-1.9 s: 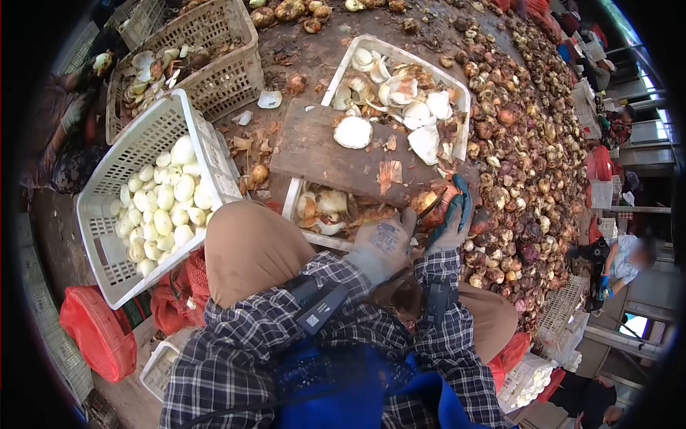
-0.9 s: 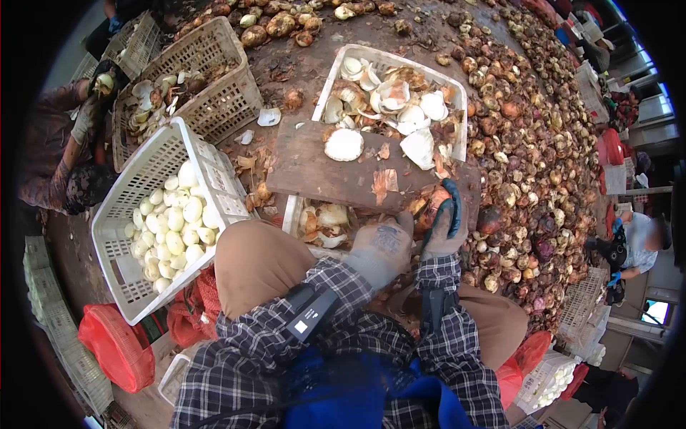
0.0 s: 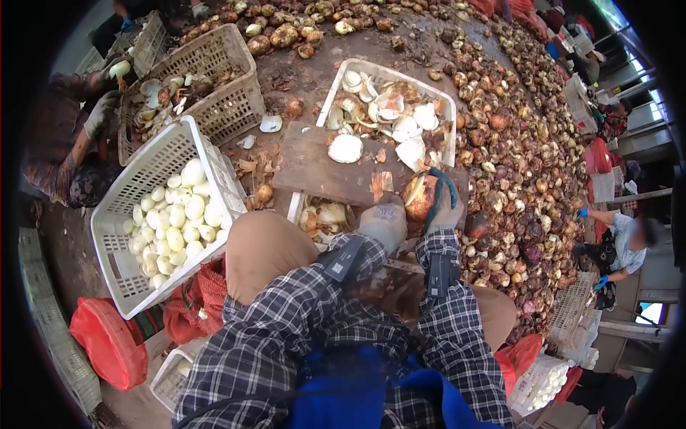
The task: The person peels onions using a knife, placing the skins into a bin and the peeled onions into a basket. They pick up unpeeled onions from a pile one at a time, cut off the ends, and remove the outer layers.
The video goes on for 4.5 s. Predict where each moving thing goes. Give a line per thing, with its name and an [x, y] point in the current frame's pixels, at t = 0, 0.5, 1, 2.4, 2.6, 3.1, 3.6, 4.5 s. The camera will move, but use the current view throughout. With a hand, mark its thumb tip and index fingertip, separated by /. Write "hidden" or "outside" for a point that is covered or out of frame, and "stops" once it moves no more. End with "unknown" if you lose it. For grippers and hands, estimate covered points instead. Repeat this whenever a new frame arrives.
large onion: [421, 196] [420, 202] [444, 199] [439, 206] [440, 205] [441, 202] [435, 199] [454, 193]
wooden-handled knife: [402, 210] [397, 210] hidden [422, 225] [422, 224] [432, 204] hidden hidden
left hand: [400, 222]/[390, 210] [385, 226]/[380, 215] [406, 228]/[394, 215] [420, 243]/[407, 220] [421, 240]/[408, 215] [424, 226]/[415, 208] [416, 230]/[405, 213] [416, 212]/[403, 202]
right hand: [444, 180]/[438, 172] [407, 215]/[443, 174] [462, 189]/[462, 185] [464, 200]/[458, 189] [465, 200]/[460, 189] [463, 197]/[462, 192] [463, 187]/[462, 184] [434, 200]/[477, 186]

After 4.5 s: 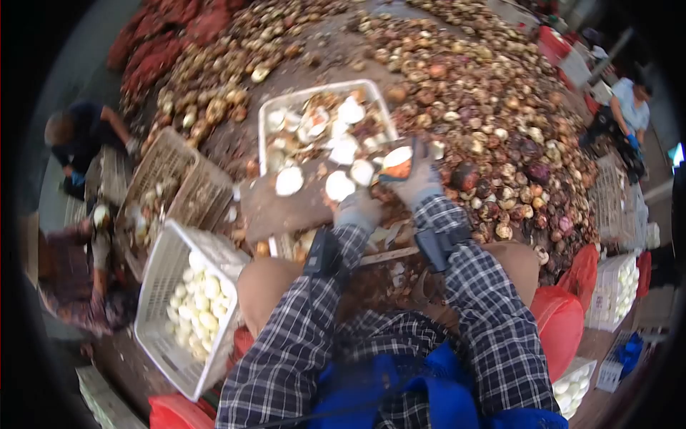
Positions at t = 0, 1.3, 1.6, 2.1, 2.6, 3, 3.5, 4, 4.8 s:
large onion: [399, 164] [651, 180] [641, 202] [647, 219] [638, 212] hidden hidden [516, 147] [475, 146]
wooden-handled knife: hidden [357, 136] [523, 199] [587, 302] [585, 323] [640, 271] hidden [467, 177] [439, 176]
left hand: [376, 201]/[362, 198] [362, 154]/[360, 152] [517, 251]/[505, 215] [569, 324]/[597, 288] [574, 344]/[591, 309] [664, 227]/[666, 215] unknown
right hand: [383, 182]/[420, 144] [668, 190]/[654, 156] [659, 213]/[643, 178] [665, 223]/[649, 185] [648, 214]/[644, 192] unknown

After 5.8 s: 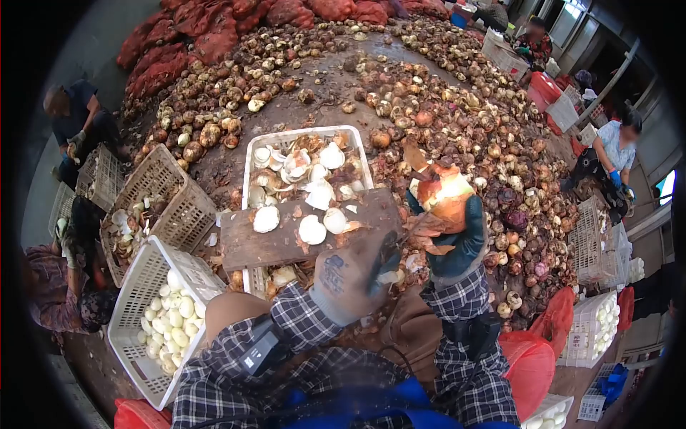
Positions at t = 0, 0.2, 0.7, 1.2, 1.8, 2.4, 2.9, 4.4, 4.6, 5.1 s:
large onion: [446, 201] [440, 200] [437, 200] [424, 206] [428, 203] [433, 207] [433, 205] [413, 208] [410, 212] [396, 201]
wooden-handled knife: [401, 238] [412, 224] [384, 220] [378, 217] [399, 224] [411, 228] [412, 227] [370, 213] [365, 186] [352, 172]
left hand: [386, 275]/[388, 228] [386, 273]/[383, 222] [382, 255]/[378, 211] [368, 247]/[365, 201] [372, 266]/[372, 211] [380, 250]/[381, 211] [377, 252]/[380, 212] [358, 246]/[359, 199] [357, 217]/[354, 207] [365, 202]/[366, 201]
right hand: [478, 203]/[450, 178] [470, 201]/[443, 178] [456, 203]/[449, 181] [447, 215]/[439, 187] [460, 201]/[433, 182] [476, 203]/[440, 179] [474, 203]/[439, 179] [438, 203]/[424, 186] [440, 206]/[419, 189] [418, 202]/[411, 184]

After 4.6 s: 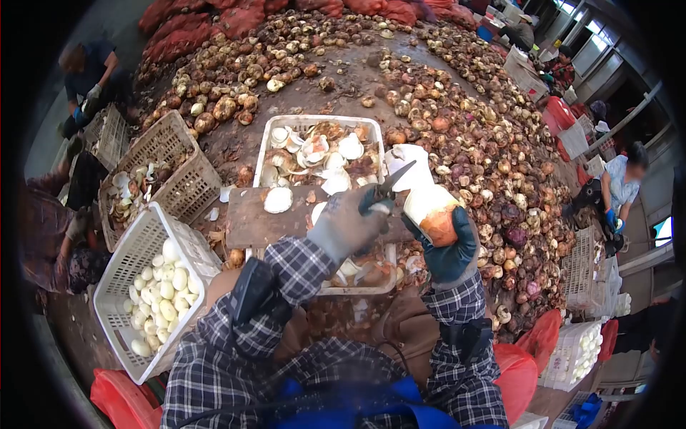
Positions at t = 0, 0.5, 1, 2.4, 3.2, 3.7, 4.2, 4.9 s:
large onion: [433, 213] [422, 200] [420, 213] [456, 199] [437, 209] [443, 207] [449, 208] [418, 215]
wooden-handled knife: [392, 181] [384, 165] [397, 176] [416, 200] [397, 174] [392, 195] [394, 203] [380, 151]
left hand: [382, 210]/[377, 200] [395, 196]/[392, 196] [397, 200]/[394, 194] [396, 233]/[398, 181] [417, 204]/[399, 162] [390, 197]/[377, 178] [378, 224]/[380, 201] [388, 183]/[379, 171]
right hand: [464, 211]/[443, 192] [446, 205]/[437, 186] [421, 216]/[426, 196] [483, 200]/[465, 179] [458, 204]/[445, 188] [475, 218]/[451, 176] [446, 226]/[468, 172] [435, 229]/[431, 177]

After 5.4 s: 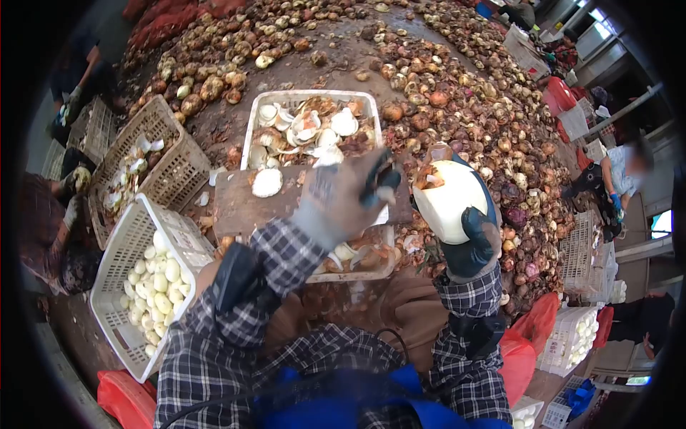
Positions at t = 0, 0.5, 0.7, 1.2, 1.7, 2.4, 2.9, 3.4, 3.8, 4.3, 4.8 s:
large onion: [450, 201] [453, 195] [455, 195] [445, 201] [432, 214] [418, 208] [448, 202] [425, 205] [426, 203] [427, 201] [441, 209]
wooden-handled knife: [377, 176] [408, 197] [389, 192] [409, 202] [367, 178] [381, 162] [384, 155] [377, 175] [384, 174] [382, 157] [396, 167]
left hand: [401, 186]/[386, 152] [376, 225]/[391, 167] [377, 217]/[387, 174] [366, 226]/[386, 178] [361, 202]/[360, 179] [378, 197]/[387, 173] [405, 194]/[396, 140] [383, 202]/[387, 167] [389, 211]/[388, 167] [394, 195]/[391, 183] [400, 197]/[407, 171]
right hand: [477, 214]/[455, 161] [482, 200]/[462, 171] [469, 206]/[469, 164] [457, 215]/[455, 166] [436, 231]/[444, 162] [411, 238]/[425, 169] [475, 212]/[451, 154] [424, 218]/[434, 158] [443, 216]/[428, 159] [416, 223]/[434, 171] [432, 226]/[448, 181]

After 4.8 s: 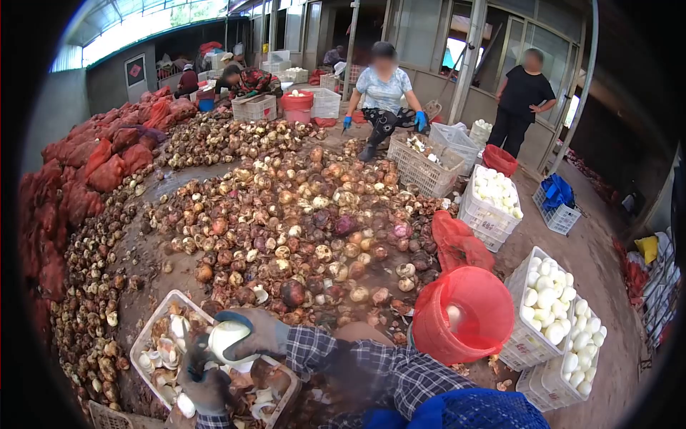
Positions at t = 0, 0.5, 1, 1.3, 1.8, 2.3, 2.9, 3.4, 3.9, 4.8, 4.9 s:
large onion: [230, 341] [234, 349] [235, 354] [237, 353] [228, 351] [230, 350] [220, 347] [215, 358] [229, 345] [213, 369] [210, 376]
wooden-handled knife: [190, 350] [188, 352] [186, 354] [185, 357] [182, 360] [179, 353] [214, 362] [209, 373] [197, 372] [176, 376] [171, 380]
left hand: [208, 361]/[198, 343] [208, 367]/[204, 355] [208, 369]/[200, 358] [210, 370]/[206, 361] [194, 366]/[197, 357] [206, 368]/[192, 353] [221, 393]/[193, 360] [220, 387]/[206, 369] [208, 381]/[209, 378] [194, 382]/[187, 363] [184, 380]/[180, 367]
right hand: [233, 357]/[220, 321] [240, 367]/[222, 329] [240, 366]/[216, 335] [243, 359]/[213, 335] [229, 361]/[207, 328] [227, 350]/[219, 333] [221, 357]/[208, 319] [220, 380]/[199, 329] [232, 336]/[216, 329] [216, 377]/[197, 341] [210, 390]/[192, 343]

